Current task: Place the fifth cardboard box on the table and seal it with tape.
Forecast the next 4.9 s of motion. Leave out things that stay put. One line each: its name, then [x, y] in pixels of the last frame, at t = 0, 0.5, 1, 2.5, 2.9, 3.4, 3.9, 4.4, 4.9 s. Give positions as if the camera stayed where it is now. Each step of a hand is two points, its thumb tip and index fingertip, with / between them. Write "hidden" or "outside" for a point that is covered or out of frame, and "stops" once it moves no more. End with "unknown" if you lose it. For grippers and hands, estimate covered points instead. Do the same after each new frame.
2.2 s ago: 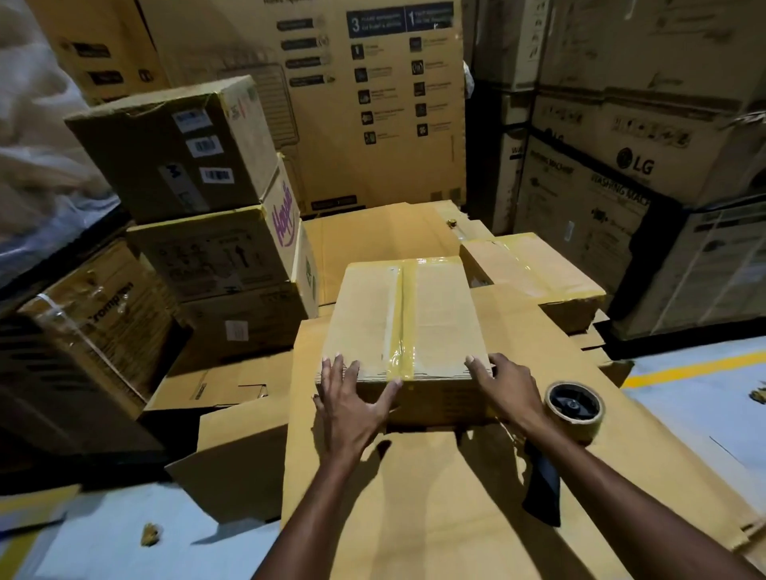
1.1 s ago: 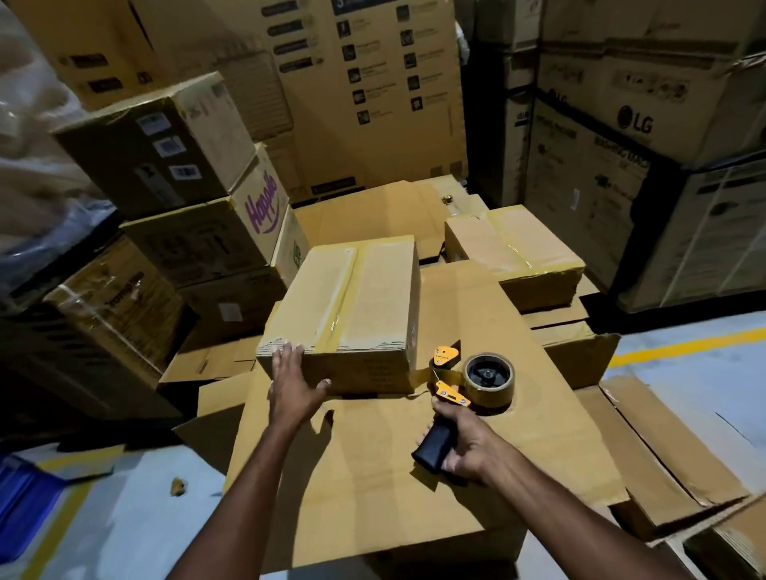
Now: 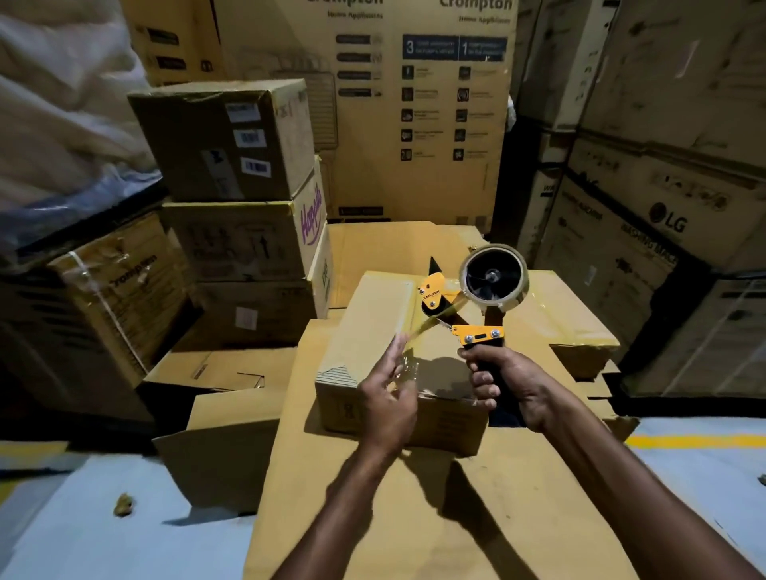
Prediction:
orange and black tape dispenser: [479, 321] [412, 324] [395, 338] [388, 363] [382, 363] [426, 370] [460, 375] [500, 377] [519, 386]
left hand: [407, 378]/[401, 333] [360, 337]/[376, 363] [347, 357]/[350, 357] [307, 374]/[313, 388] [317, 369]/[304, 391] [326, 373]/[305, 397] [390, 386]/[376, 409] [392, 381]/[372, 408] [442, 393]/[439, 386]
right hand: [459, 355]/[477, 365] [412, 355]/[426, 363] [401, 367]/[417, 375] [411, 389]/[418, 397] [406, 387]/[414, 390] [455, 394]/[469, 401] [488, 403]/[505, 410] [527, 410]/[541, 417] [550, 419]/[563, 427]

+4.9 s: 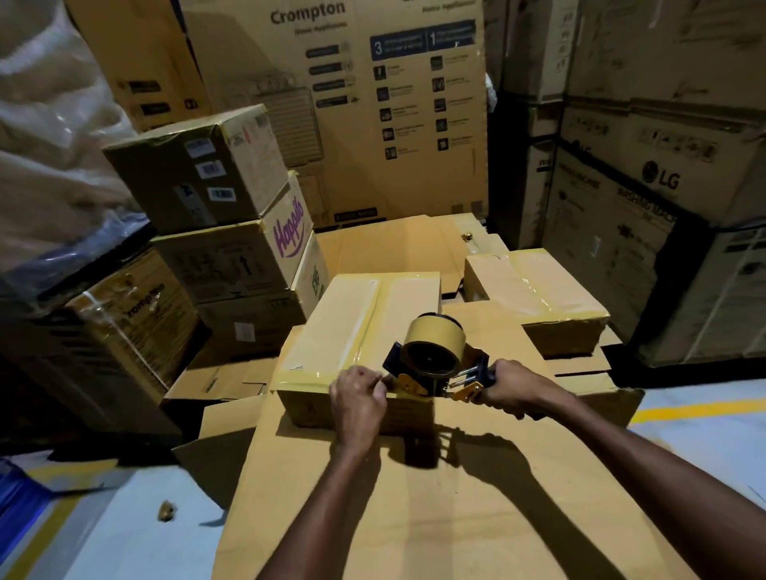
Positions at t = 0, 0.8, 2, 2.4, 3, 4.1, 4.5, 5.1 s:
wide pale cardboard box with yellow tape: [363, 344] [385, 339] [377, 350] [375, 350] [368, 350] [357, 347] stops
orange and black tape dispenser: [443, 368] [474, 407] [498, 449] [515, 424] stops
left hand: [381, 382]/[380, 376] [404, 383]/[379, 379] [407, 381]/[384, 384] [406, 391]/[385, 383] [409, 382]/[402, 382] [386, 414]/[385, 389] [369, 391]/[356, 389] [315, 398]/[312, 386]
right hand: [474, 397]/[485, 402] [513, 447]/[512, 445] [490, 494]/[507, 494] [494, 438]/[504, 452] [445, 390]/[454, 406] [444, 399]/[440, 372] [394, 388]/[391, 366] [338, 398]/[346, 373]

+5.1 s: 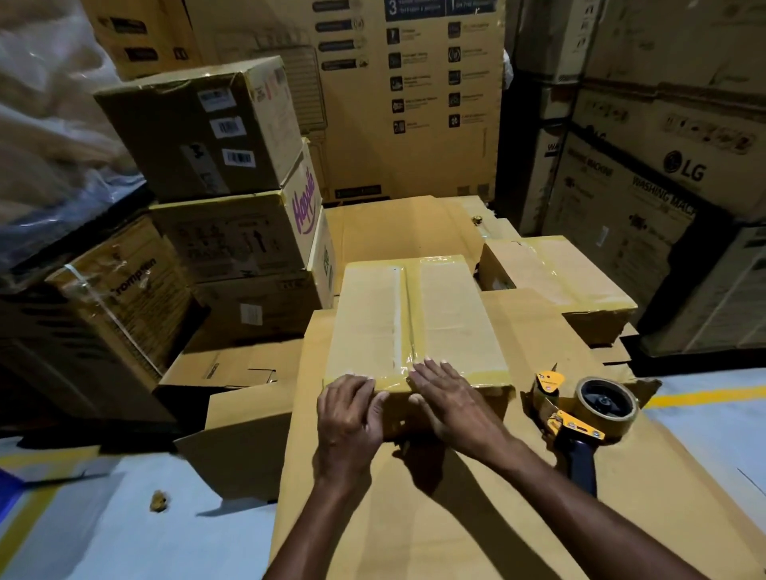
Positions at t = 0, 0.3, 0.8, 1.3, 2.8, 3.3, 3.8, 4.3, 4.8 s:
wide pale cardboard box with yellow tape: [415, 337] [415, 337] [415, 337] [415, 337] [415, 337] [418, 340] [415, 339] [427, 328] [562, 211]
left hand: [379, 396]/[372, 383] [371, 399]/[369, 389] [341, 403]/[301, 382] [327, 401]/[325, 400] [339, 380]/[320, 388] [345, 381]/[344, 392] [364, 377]/[356, 393] [384, 364]/[362, 376] [555, 297]/[508, 300]
right hand: [412, 398]/[408, 367] [415, 403]/[405, 376] [371, 397]/[373, 374] [367, 396]/[373, 375] [465, 396]/[454, 357] [532, 388]/[507, 357] [489, 359]/[489, 384] [501, 343]/[497, 365] [702, 266]/[689, 274]

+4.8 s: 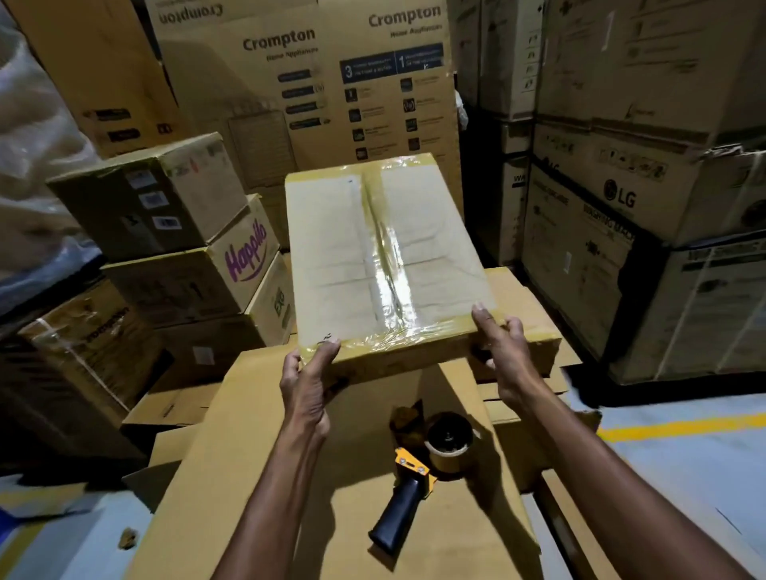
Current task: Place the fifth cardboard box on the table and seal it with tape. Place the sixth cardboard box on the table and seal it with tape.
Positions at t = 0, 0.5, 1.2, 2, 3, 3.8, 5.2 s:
wide pale cardboard box with yellow tape: [385, 263] [499, 231] [508, 271] [496, 288] stops
left hand: [338, 345]/[320, 346] [455, 292]/[425, 286] [490, 292]/[478, 291] [489, 311]/[470, 330] [642, 452]/[652, 470] outside outside
right hand: [478, 310]/[490, 316] [585, 271]/[589, 284] [568, 283]/[570, 303] [560, 311]/[567, 320] [756, 445]/[759, 450] outside outside

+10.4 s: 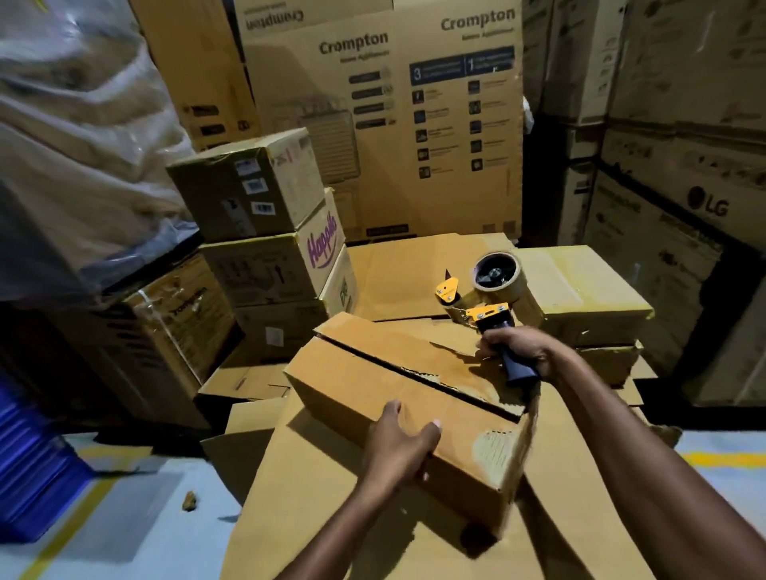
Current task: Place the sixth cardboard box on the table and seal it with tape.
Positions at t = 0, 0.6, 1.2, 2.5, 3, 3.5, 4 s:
orange and black tape dispenser: [488, 309] [429, 308] [375, 295] [358, 292] [362, 308] [366, 322] [361, 326]
long brown 'This Side Up' cardboard box: [413, 409] [406, 406] [370, 377] stops
left hand: [434, 419]/[405, 400] [380, 361]/[375, 338] [334, 321]/[324, 283] [321, 311]/[326, 313] [311, 308]/[309, 317] [321, 321]/[318, 332] [324, 331]/[330, 341]
right hand: [482, 341]/[478, 349] [409, 327]/[424, 332] [359, 317]/[375, 320] [356, 318]/[362, 321] [366, 332]/[371, 337] [367, 347]/[373, 353] [365, 350]/[373, 356]

